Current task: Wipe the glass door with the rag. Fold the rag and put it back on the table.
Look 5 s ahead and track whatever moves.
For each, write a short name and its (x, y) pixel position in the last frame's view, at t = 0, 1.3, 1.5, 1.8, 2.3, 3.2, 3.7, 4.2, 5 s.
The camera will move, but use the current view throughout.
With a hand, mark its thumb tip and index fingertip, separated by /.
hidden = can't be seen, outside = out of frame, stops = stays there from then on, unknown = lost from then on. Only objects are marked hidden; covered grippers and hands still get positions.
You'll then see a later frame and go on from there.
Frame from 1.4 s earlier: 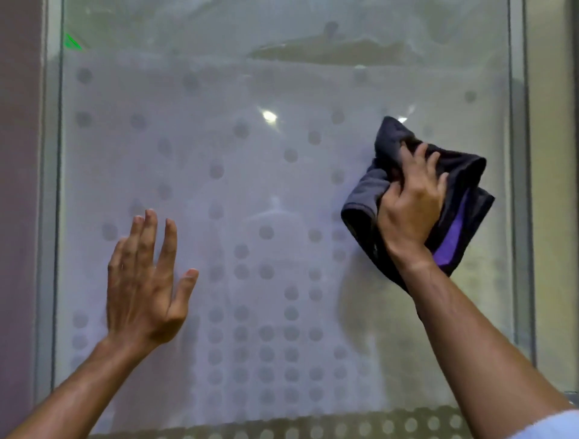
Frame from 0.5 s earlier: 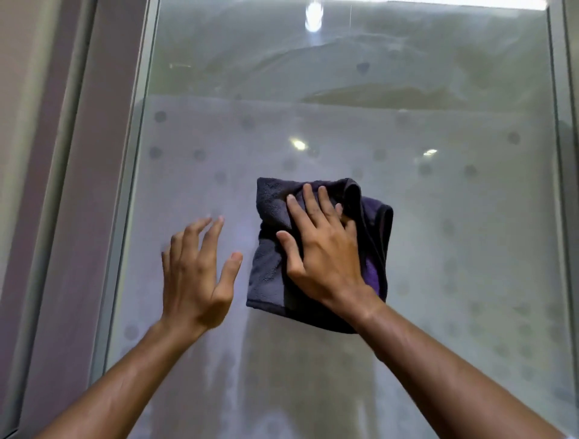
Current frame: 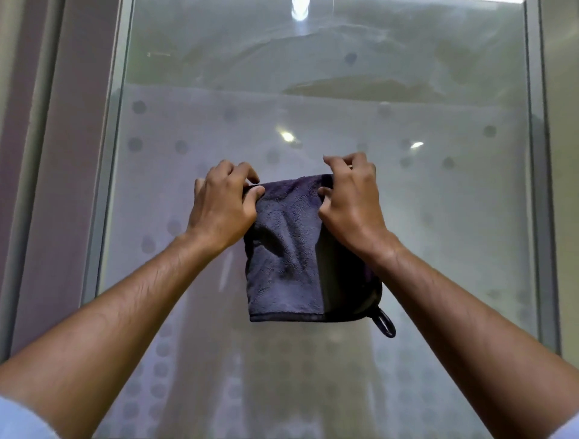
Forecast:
gray and purple rag: (309, 251) (300, 260) (306, 269) (329, 311) (360, 380) outside hidden hidden hidden
left hand: (259, 185)/(254, 180) (268, 184)/(244, 184) (270, 196)/(251, 195) (290, 233)/(275, 230) (317, 299)/(300, 294) outside outside unknown
right hand: (330, 190)/(328, 162) (333, 212)/(350, 203) (344, 219)/(354, 214) (374, 260)/(383, 257) (419, 334)/(422, 325) outside unknown

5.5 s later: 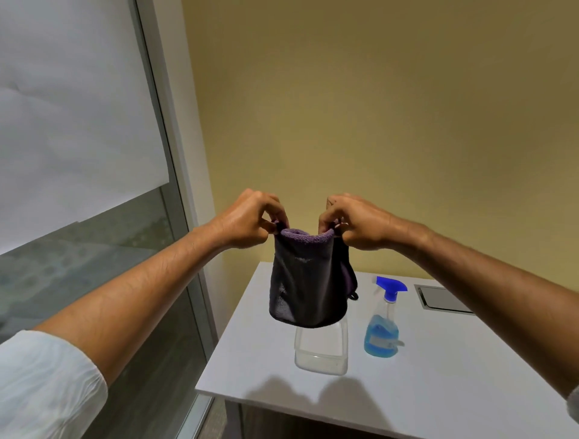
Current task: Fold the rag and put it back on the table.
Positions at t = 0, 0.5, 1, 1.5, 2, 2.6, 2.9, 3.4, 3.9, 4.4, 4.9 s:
gray and purple rag: (310, 277) (294, 228) (294, 209) (312, 210) (306, 198) (302, 195) (305, 210) (310, 232) (310, 249) (312, 280) (323, 297)
left hand: (266, 227)/(286, 228) (284, 192)/(294, 187) (294, 180)/(299, 171) (301, 183)/(308, 173) (290, 172)/(290, 168) (277, 174)/(277, 170) (274, 206)/(281, 185) (284, 232)/(283, 226) (283, 247)/(282, 241) (294, 279)/(293, 275) (314, 297)/(310, 292)
right hand: (339, 230)/(320, 238) (309, 192)/(315, 182) (310, 191)/(301, 184) (316, 193)/(314, 171) (322, 212)/(322, 197) (324, 216)/(326, 212) (331, 215)/(331, 213) (333, 224)/(333, 221) (330, 246)/(336, 242) (330, 279)/(335, 278) (336, 296)/(340, 299)

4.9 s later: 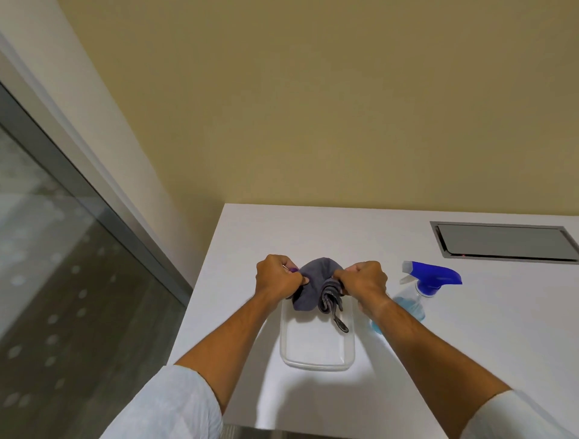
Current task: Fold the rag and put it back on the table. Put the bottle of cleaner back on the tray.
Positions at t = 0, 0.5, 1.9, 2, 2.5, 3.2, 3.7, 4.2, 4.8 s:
gray and purple rag: (318, 282) (317, 292) (307, 291) stops
spray bottle of blue cleaner: (410, 300) (410, 300) (410, 300) (410, 300) (405, 307) (406, 304) (346, 299) (315, 322) (317, 325)
left hand: (303, 283)/(298, 277) (295, 287)/(296, 285) (360, 346)/(351, 300) (368, 343)/(359, 299) (393, 323)/(386, 299) (391, 316)/(384, 293) (334, 323)/(328, 293) (302, 342)/(300, 318) (306, 344)/(303, 321)
right hand: (336, 275)/(343, 282) (330, 282)/(341, 283) (383, 342)/(399, 322) (398, 340)/(414, 321) (407, 324)/(417, 299) (408, 323)/(417, 298) (351, 327)/(357, 296) (317, 343)/(325, 316) (320, 347)/(326, 320)

